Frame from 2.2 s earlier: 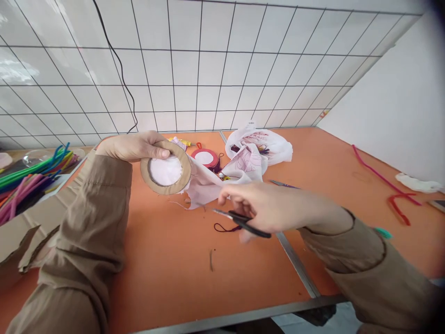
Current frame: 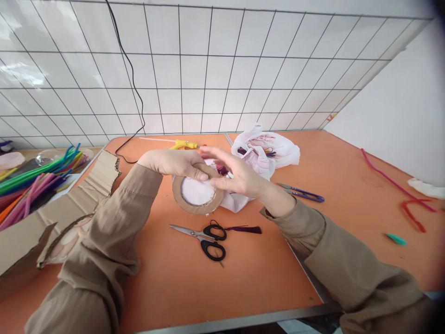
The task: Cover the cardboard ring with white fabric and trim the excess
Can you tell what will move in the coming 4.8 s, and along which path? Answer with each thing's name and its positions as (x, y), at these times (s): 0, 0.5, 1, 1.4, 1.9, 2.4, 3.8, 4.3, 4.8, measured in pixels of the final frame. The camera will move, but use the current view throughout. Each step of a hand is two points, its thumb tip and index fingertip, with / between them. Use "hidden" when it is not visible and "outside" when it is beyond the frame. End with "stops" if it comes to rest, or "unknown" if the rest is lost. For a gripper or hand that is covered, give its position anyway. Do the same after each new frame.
cardboard ring with white fabric: (197, 189) (198, 191) (197, 190) (197, 190) (204, 167) (213, 155) (208, 158) stops
right hand: (206, 181)/(199, 152) (214, 170)/(198, 167) (212, 168)/(221, 171) (207, 187)/(228, 181) (215, 164)/(231, 169) (220, 154)/(237, 162) (222, 161)/(231, 167) (224, 161)/(236, 166) (224, 162)/(238, 165)

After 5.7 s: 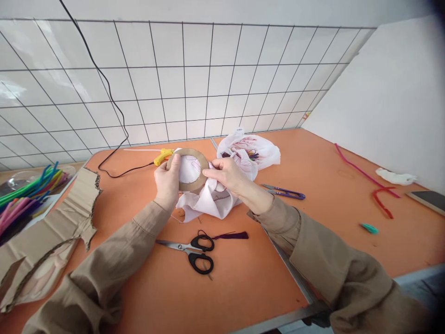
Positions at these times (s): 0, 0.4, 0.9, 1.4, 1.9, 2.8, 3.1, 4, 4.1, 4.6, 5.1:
cardboard ring with white fabric: (188, 170) (181, 163) (175, 157) (177, 159) (173, 156) (170, 154) (178, 156) stops
black-handled scissors: (191, 250) (191, 250) (191, 250) (185, 251) (176, 255) (192, 209) (196, 194) (200, 185) stops
left hand: (179, 151)/(180, 162) (175, 145)/(173, 156) (168, 139)/(166, 150) (172, 140)/(167, 155) (167, 137)/(166, 150) (161, 135)/(159, 149) (169, 136)/(168, 150) (171, 138)/(172, 154) stops
right hand: (203, 173)/(215, 175) (206, 178)/(215, 177) (196, 251)/(201, 251) (203, 255)/(196, 256) (191, 259)/(181, 268) (191, 214)/(186, 219) (192, 197)/(188, 200) (186, 193)/(193, 185) (186, 194)/(193, 184) (186, 192)/(193, 183) (185, 190)/(193, 183)

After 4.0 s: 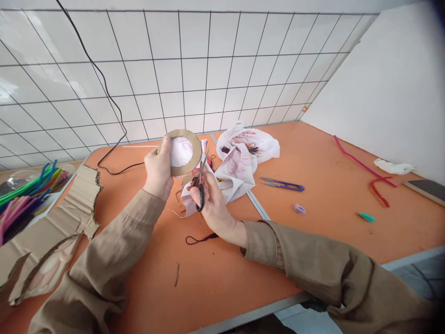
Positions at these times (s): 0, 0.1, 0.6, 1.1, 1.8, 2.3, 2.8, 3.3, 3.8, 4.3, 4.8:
right hand: (187, 187)/(194, 179) (187, 188)/(193, 179) (187, 186)/(193, 177) (186, 184)/(194, 178) (185, 184)/(196, 182) (188, 183)/(197, 183) (191, 182)/(198, 183) (194, 181)/(199, 185) (193, 183)/(199, 185) (197, 181)/(200, 180) (191, 182)/(199, 181)

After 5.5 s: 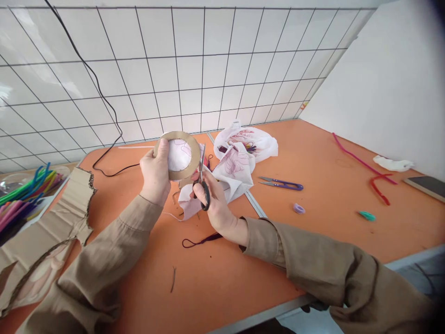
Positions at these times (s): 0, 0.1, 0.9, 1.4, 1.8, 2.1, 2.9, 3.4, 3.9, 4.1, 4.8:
cardboard ring with white fabric: (179, 155) (179, 155) (178, 156) (177, 154) (178, 155) (178, 155) (176, 155) (177, 156) (178, 157) (178, 156) (164, 148)
black-handled scissors: (202, 180) (202, 180) (199, 179) (201, 179) (200, 180) (200, 180) (201, 180) (201, 179) (201, 179) (201, 180) (194, 190)
left hand: (168, 136)/(169, 154) (168, 136)/(168, 154) (166, 135)/(170, 152) (167, 133)/(168, 151) (167, 133)/(170, 153) (167, 134)/(169, 153) (165, 136)/(168, 153) (168, 138)/(168, 153) (168, 137)/(169, 153) (166, 137)/(169, 153) (150, 125)/(158, 140)
right hand: (190, 184)/(196, 185) (190, 181)/(195, 182) (185, 184)/(194, 180) (186, 185)/(194, 182) (188, 184)/(201, 188) (186, 186)/(198, 186) (187, 186)/(197, 187) (187, 185)/(197, 186) (188, 183)/(198, 186) (187, 185)/(196, 185) (185, 200)/(187, 197)

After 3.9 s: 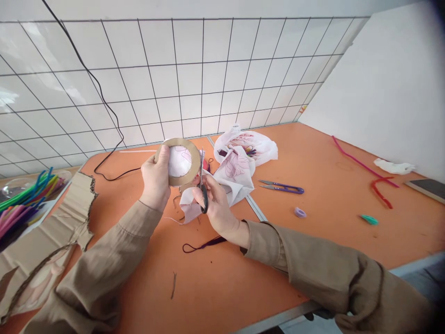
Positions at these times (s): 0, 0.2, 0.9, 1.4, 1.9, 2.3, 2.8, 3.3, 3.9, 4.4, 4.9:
cardboard ring with white fabric: (179, 161) (179, 161) (165, 153) (163, 152) (168, 155) (172, 157) stops
black-handled scissors: (202, 184) (201, 184) (194, 195) (193, 195) (193, 186) (196, 185) (200, 183) stops
left hand: (169, 142)/(170, 158) (167, 142)/(169, 157) (151, 131)/(159, 145) (152, 131)/(159, 145) unknown
right hand: (189, 188)/(198, 190) (188, 190)/(197, 190) (186, 205)/(187, 202) (184, 206)/(186, 202) (180, 196)/(187, 189) (184, 190)/(192, 187) (186, 189)/(196, 186) (188, 187)/(196, 184) (186, 189)/(197, 189) (189, 187)/(198, 187) (186, 190)/(198, 190)

